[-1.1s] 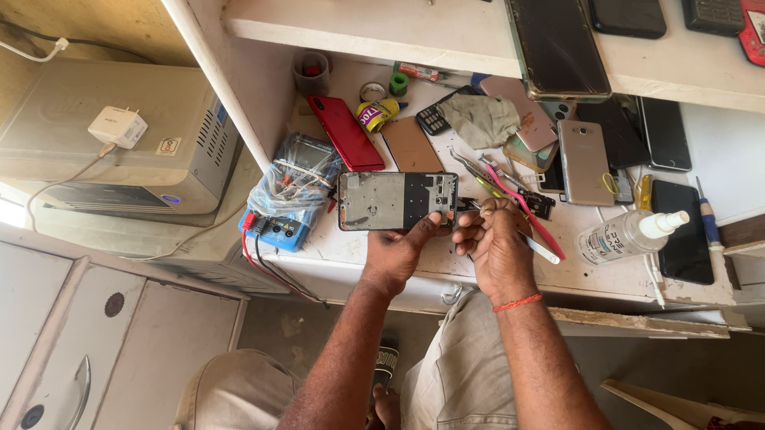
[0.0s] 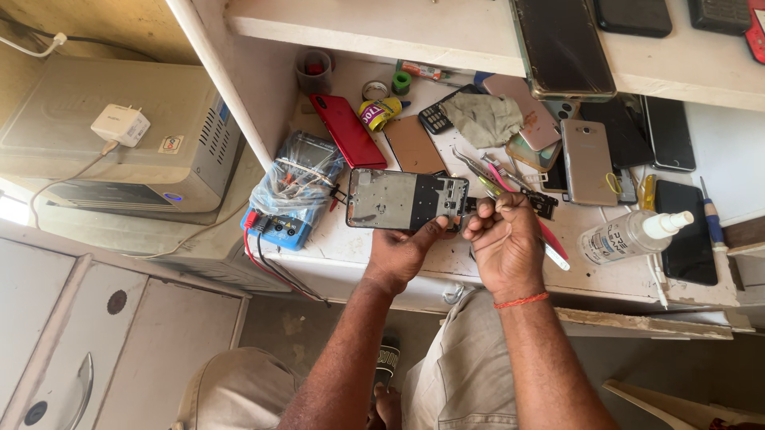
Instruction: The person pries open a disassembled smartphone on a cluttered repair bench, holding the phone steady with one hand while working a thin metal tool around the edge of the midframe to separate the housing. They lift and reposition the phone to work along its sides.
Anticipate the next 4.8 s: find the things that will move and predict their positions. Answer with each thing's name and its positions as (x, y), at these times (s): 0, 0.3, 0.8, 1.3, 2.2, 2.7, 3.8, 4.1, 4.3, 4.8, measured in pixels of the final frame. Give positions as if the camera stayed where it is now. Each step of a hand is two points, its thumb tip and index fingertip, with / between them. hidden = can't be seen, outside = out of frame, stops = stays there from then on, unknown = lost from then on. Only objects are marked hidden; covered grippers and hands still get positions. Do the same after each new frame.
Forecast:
grey and black smartphone midframe: (408, 201) (402, 200) (393, 198) (389, 197) (380, 194) (377, 195) (377, 194) (379, 196) (383, 197) (393, 200)
thin metal tweezers: (526, 234) (562, 237) (502, 245) (508, 247) (483, 243) (471, 246) (462, 240) (463, 240) (467, 238) (474, 233)
left hand: (443, 220)/(443, 211) (439, 219)/(437, 211) (432, 215)/(433, 206) (429, 210)/(433, 205) (418, 204)/(423, 199) (417, 203)/(423, 198) (417, 205)/(421, 202) (419, 207)/(422, 202) (423, 209)/(427, 205) (432, 220)/(433, 210)
right hand: (505, 207)/(505, 206) (544, 200)/(539, 203) (468, 213)/(474, 213) (486, 214)/(490, 205) (452, 221)/(461, 212) (449, 224)/(457, 215) (445, 219)/(451, 213) (445, 217)/(451, 211) (448, 213)/(454, 210) (458, 207)/(463, 203)

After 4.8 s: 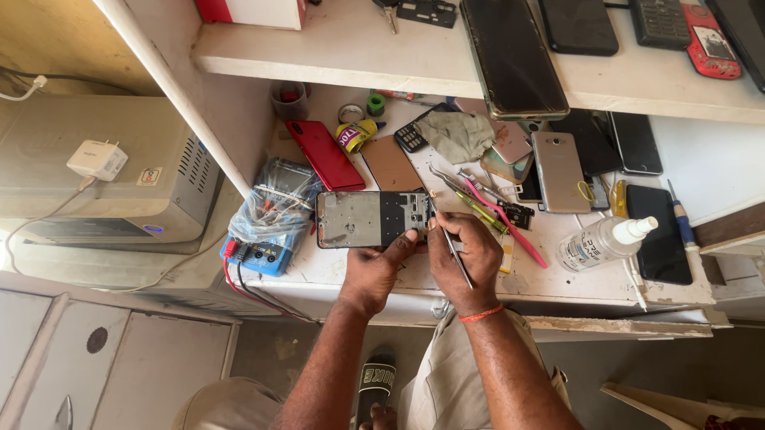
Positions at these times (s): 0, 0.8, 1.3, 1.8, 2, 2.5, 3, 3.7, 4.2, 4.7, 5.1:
grey and black smartphone midframe: (373, 219) (370, 219) (374, 219) (375, 218) (377, 219) (381, 219) (379, 219) (373, 222) (375, 222) (391, 226) (378, 223)
thin metal tweezers: (453, 247) (450, 254) (465, 240) (470, 238) (474, 240) (478, 238) (475, 237) (462, 242) (464, 244) (455, 242) (462, 247)
left hand: (412, 236)/(413, 226) (407, 233)/(409, 224) (410, 237)/(413, 225) (410, 238)/(415, 227) (411, 238)/(415, 227) (415, 243)/(417, 229) (404, 240)/(410, 229) (395, 221)/(403, 205) (399, 224)/(404, 205) (417, 238)/(418, 227) (404, 227)/(408, 207)

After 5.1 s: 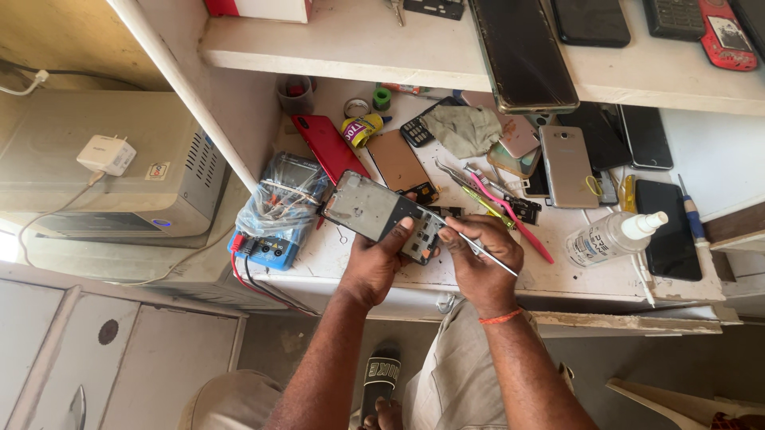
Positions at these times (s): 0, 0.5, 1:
grey and black smartphone midframe: (384, 217) (395, 221) (413, 226)
left hand: (410, 221)/(414, 201) (424, 232)/(424, 219) (440, 247)/(438, 238)

